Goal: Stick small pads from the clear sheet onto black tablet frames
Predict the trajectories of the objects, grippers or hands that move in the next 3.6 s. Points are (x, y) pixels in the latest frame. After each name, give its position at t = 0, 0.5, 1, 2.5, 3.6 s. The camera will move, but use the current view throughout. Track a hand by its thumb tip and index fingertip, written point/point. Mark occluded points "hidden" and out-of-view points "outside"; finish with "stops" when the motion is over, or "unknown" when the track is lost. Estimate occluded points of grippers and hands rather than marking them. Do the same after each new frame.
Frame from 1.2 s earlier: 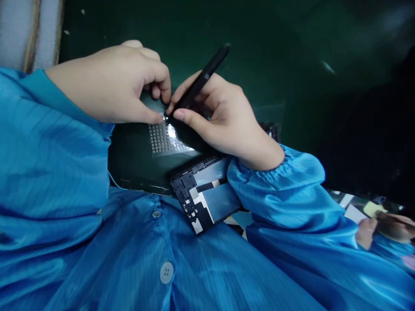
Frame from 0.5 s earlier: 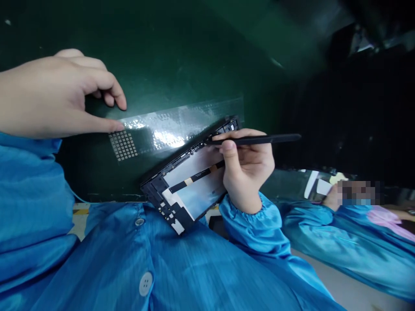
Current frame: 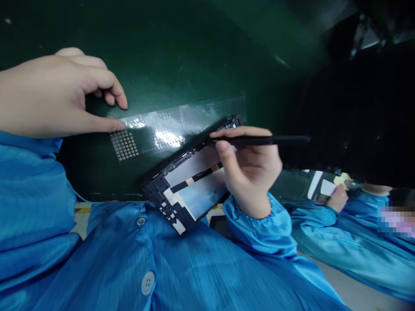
black tweezers: (261, 140) (148, 95) (262, 106) (285, 141) (289, 179)
black tablet frame: (196, 176) (196, 176) (196, 176) (196, 176) (203, 170)
right hand: (216, 142)/(222, 132) (126, 129)/(126, 116) (214, 114)/(219, 114) (254, 138)/(258, 140) (263, 177)/(266, 175)

